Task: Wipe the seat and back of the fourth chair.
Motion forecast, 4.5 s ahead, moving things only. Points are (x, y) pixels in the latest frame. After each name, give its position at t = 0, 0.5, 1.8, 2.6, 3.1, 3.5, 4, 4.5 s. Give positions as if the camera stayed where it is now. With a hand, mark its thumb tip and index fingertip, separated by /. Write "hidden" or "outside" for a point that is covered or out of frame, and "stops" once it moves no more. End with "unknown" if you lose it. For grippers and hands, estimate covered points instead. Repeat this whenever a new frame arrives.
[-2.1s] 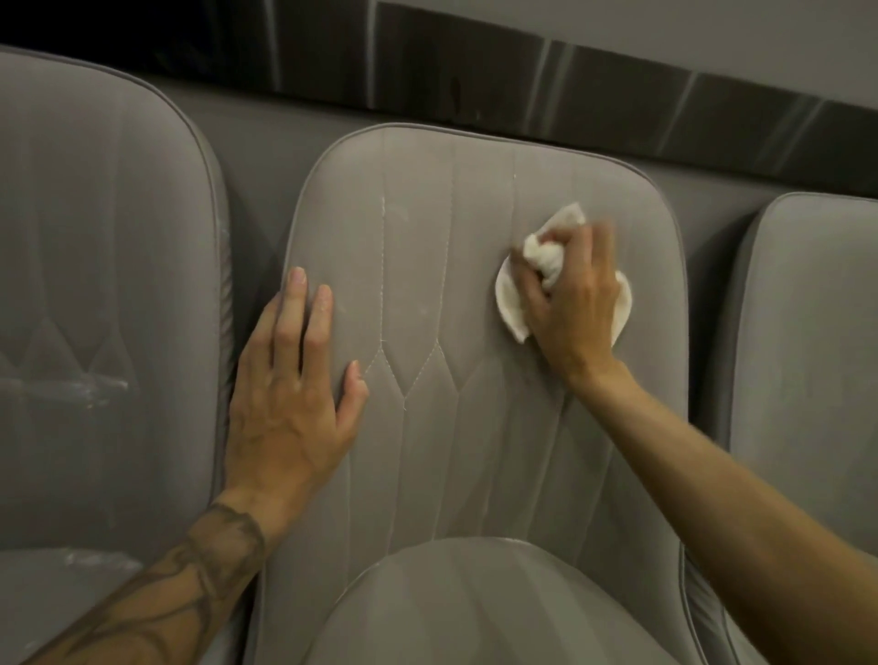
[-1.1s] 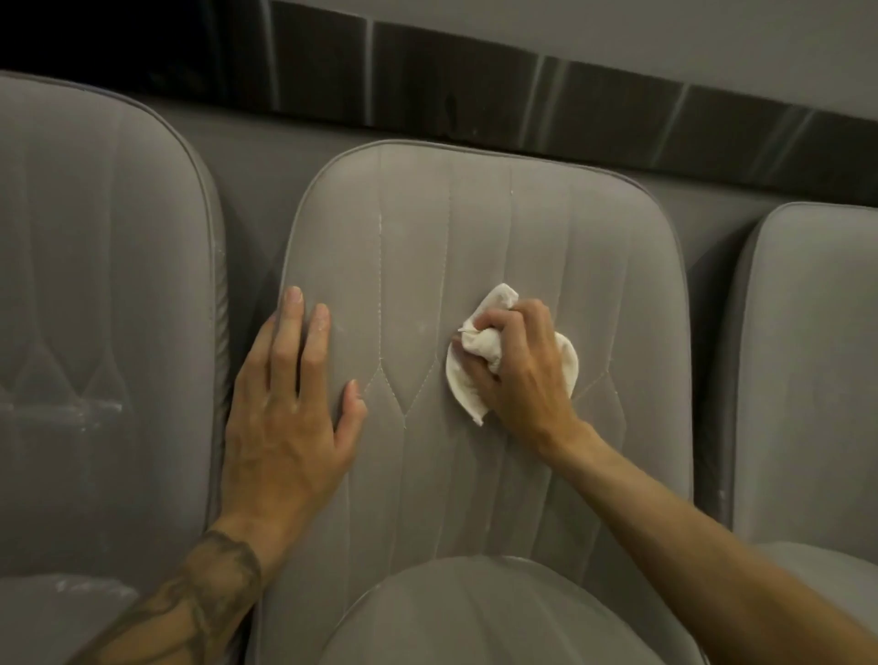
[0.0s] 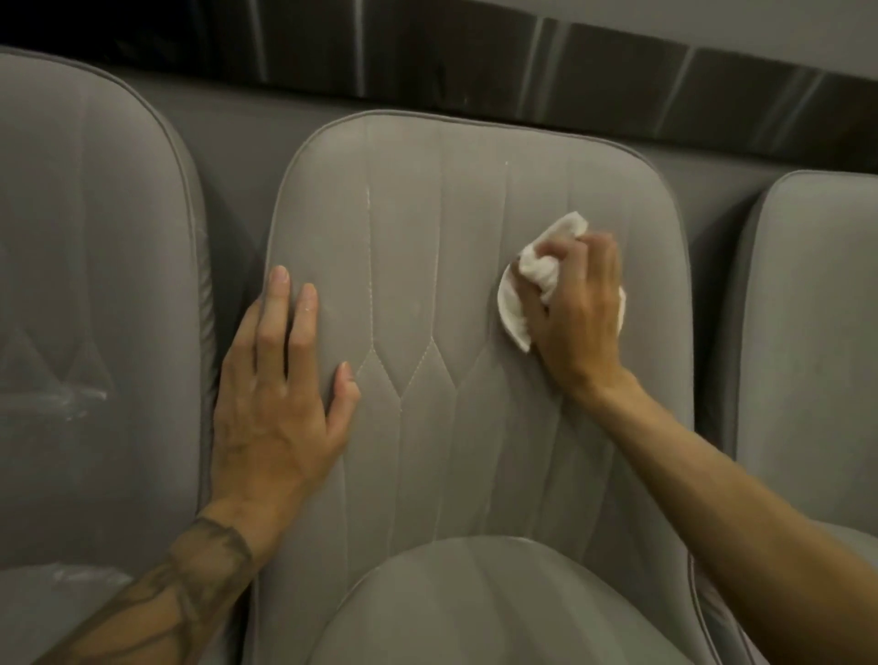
white cleaning cloth: (549, 280) (516, 338) (414, 367) (401, 192) (365, 203) (382, 195) (377, 262) (356, 252)
left hand: (335, 364)/(295, 288) (334, 363)/(294, 284) (324, 367)/(289, 291) (313, 363)/(291, 288) (308, 361)/(292, 290) (284, 347)/(285, 291) (269, 355)/(266, 290) (269, 356)/(270, 290)
right hand: (527, 264)/(549, 253) (498, 328)/(513, 316) (388, 350)/(406, 336) (371, 155)/(400, 155) (337, 168)/(365, 167) (366, 155)/(395, 155) (357, 228)/(385, 223) (329, 220)/(360, 211)

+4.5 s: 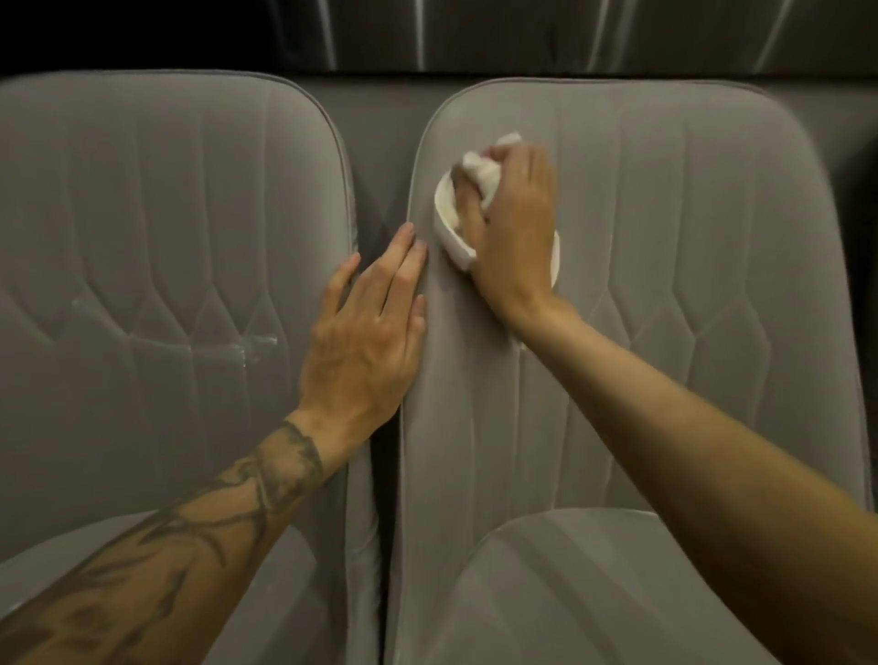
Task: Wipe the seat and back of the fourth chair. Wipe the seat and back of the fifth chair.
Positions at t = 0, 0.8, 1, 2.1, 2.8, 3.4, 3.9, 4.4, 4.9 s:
white cleaning cloth: (483, 200) (430, 432) (433, 353) (768, 598) (597, 542) (533, 607) outside outside outside
left hand: (412, 294)/(411, 237) (358, 303)/(361, 268) (368, 310)/(367, 278) (410, 396)/(390, 344) (415, 406)/(396, 347) (368, 484)/(384, 431) (270, 610)/(318, 566) outside/(133, 637) outside
right hand: (462, 169)/(486, 162) (403, 426)/(407, 400) (401, 354)/(417, 328) (726, 550)/(736, 549) (574, 508)/(577, 481) (504, 557)/(525, 562) outside outside (174, 638)/(221, 597)

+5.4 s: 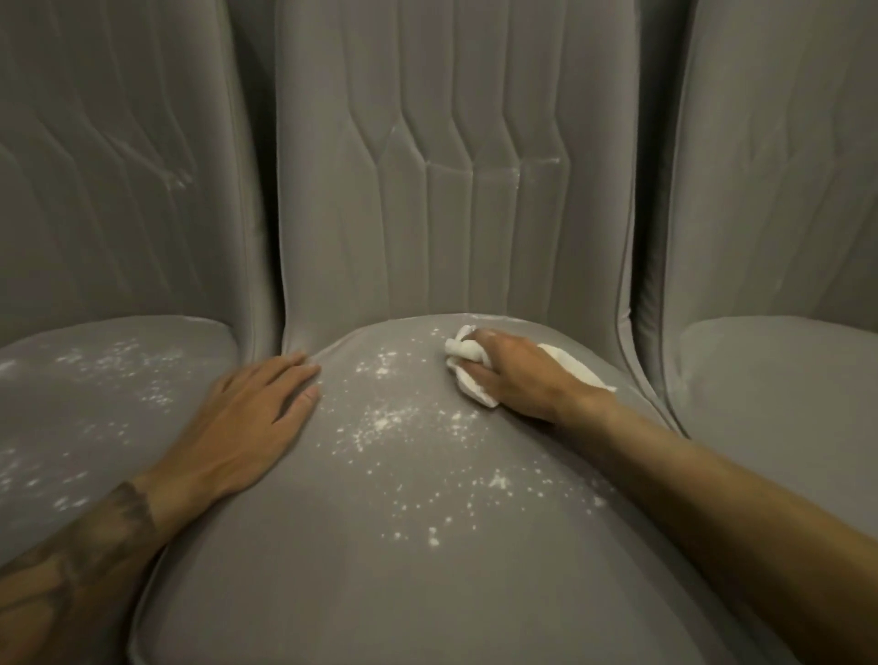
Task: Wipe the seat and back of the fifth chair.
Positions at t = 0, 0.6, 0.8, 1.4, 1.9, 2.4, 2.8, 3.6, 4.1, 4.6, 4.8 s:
white cleaning cloth: (505, 369) (532, 354) (497, 346) (467, 356) (446, 367) (433, 354) (394, 373) (356, 388) (334, 399) (351, 378) (315, 393)
left hand: (314, 387)/(317, 367) (311, 393)/(320, 369) (308, 391)/(319, 368) (307, 392)/(317, 370) (307, 391)/(318, 373) (302, 394)/(313, 378) (298, 394)/(312, 377) (282, 386)/(287, 387) (242, 401)/(252, 401) (240, 409)/(257, 395) (234, 418)/(254, 395)
right hand: (457, 353)/(474, 381) (501, 350)/(503, 348) (450, 342)/(456, 336) (429, 348)/(446, 362) (417, 357)/(426, 348) (408, 347)/(427, 337) (362, 364)/(382, 362) (315, 386)/(327, 376) (296, 394)/(318, 383) (320, 376)/(344, 361) (268, 395)/(291, 375)

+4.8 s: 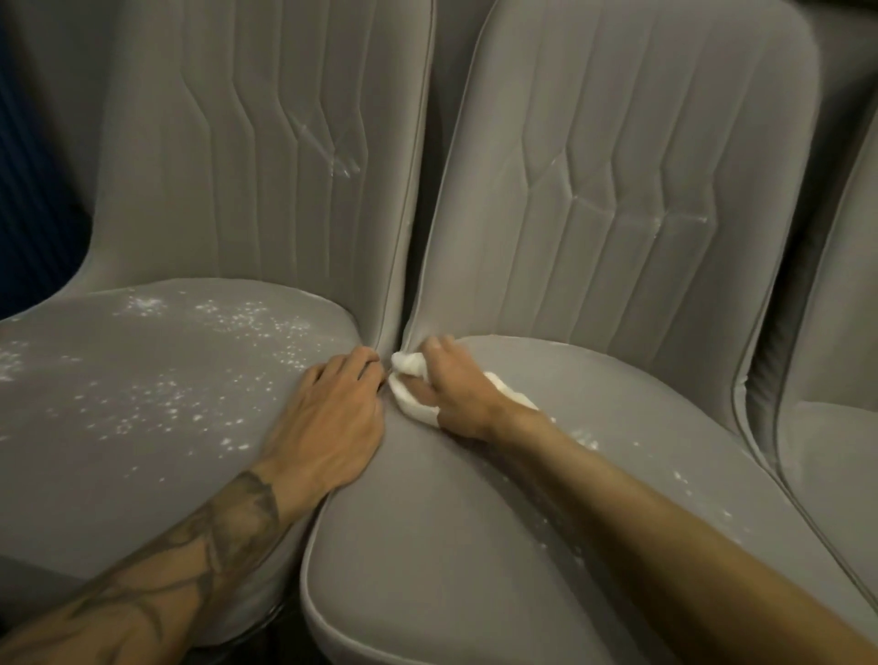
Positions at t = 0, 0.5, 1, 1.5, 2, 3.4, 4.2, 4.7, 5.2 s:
white cleaning cloth: (439, 389) (435, 414) (431, 382) (414, 405) (446, 430) (572, 413) (602, 437) (678, 439) (708, 456)
left hand: (368, 396)/(381, 378) (369, 400)/(379, 377) (360, 394)/(360, 358) (349, 390)/(359, 359) (361, 396)/(359, 363) (372, 397)/(360, 366) (376, 399)/(350, 379) (371, 407)/(345, 390) (369, 412)/(352, 394)
right hand: (400, 381)/(416, 367) (404, 399)/(420, 390) (404, 366)/(421, 355) (366, 401)/(384, 390) (413, 423)/(429, 411) (547, 406)/(561, 399) (565, 429)/(578, 419) (643, 415)/(658, 412) (680, 429)/(699, 428)

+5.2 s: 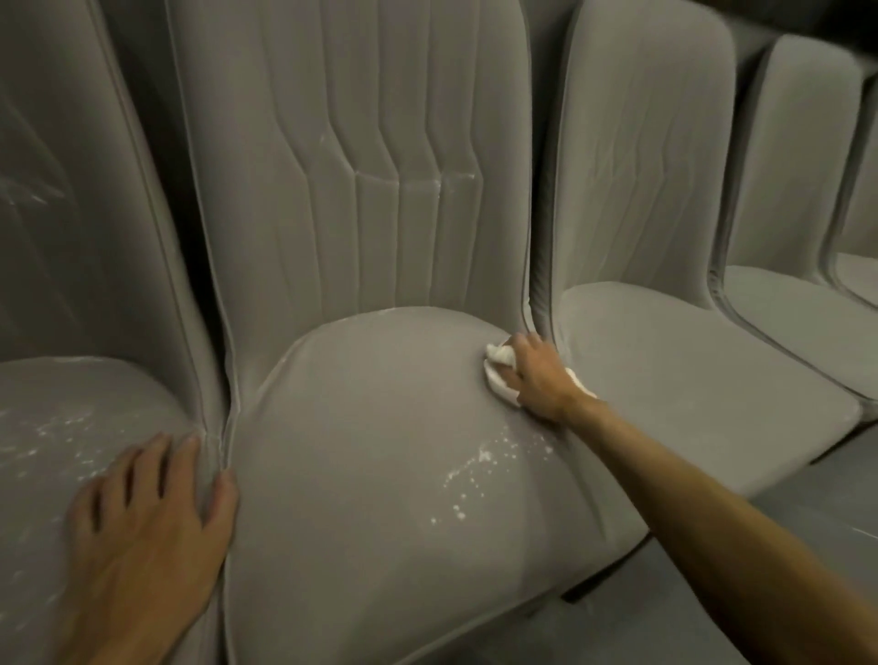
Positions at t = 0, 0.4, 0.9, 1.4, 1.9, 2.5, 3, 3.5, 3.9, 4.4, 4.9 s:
white cleaning cloth: (519, 374) (510, 393) (525, 394) (563, 402) (555, 458) (559, 481) (581, 451) (534, 455) (516, 449) (447, 455) (378, 477)
left hand: (229, 495)/(197, 469) (226, 500)/(200, 471) (233, 499)/(191, 475) (228, 504)/(188, 472) (227, 498)/(191, 469) (226, 504)/(189, 472) (222, 486)/(181, 450) (217, 487)/(180, 450) (218, 484)/(181, 447) (215, 483)/(180, 449) (213, 483)/(180, 455)
right hand: (497, 363)/(508, 353) (483, 383)/(491, 377) (502, 380)/(511, 372) (536, 384)/(548, 382) (518, 434)/(526, 423) (528, 467)/(522, 441) (564, 429)/(574, 414) (497, 427)/(505, 404) (481, 423)/(491, 404) (398, 442)/(403, 419) (330, 475)/(336, 466)

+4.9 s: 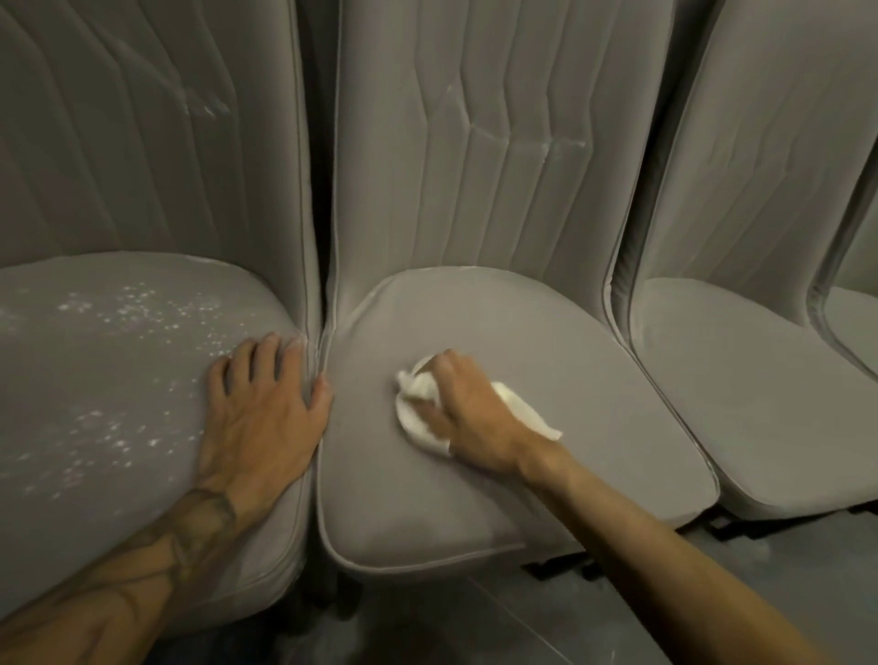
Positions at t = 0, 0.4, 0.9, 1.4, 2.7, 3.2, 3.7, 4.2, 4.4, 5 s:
white cleaning cloth: (453, 406) (424, 407) (395, 445) (381, 446) (441, 501) (373, 367) (367, 385) (378, 482) (380, 570) (353, 561)
left hand: (314, 381)/(288, 354) (314, 382)/(289, 355) (309, 374)/(291, 349) (301, 370)/(292, 345) (316, 380)/(293, 353) (294, 380)/(296, 349) (299, 392)/(294, 353) (288, 383)/(292, 349) (285, 384)/(292, 352) (315, 376)/(294, 351)
right hand: (413, 395)/(417, 389) (383, 398)/(390, 388) (349, 443)/(356, 425) (333, 444)/(350, 428) (403, 468)/(403, 450) (344, 334)/(353, 322) (324, 353)/(336, 341) (317, 456)/(333, 435) (344, 578)/(360, 543) (319, 556)/(331, 544)

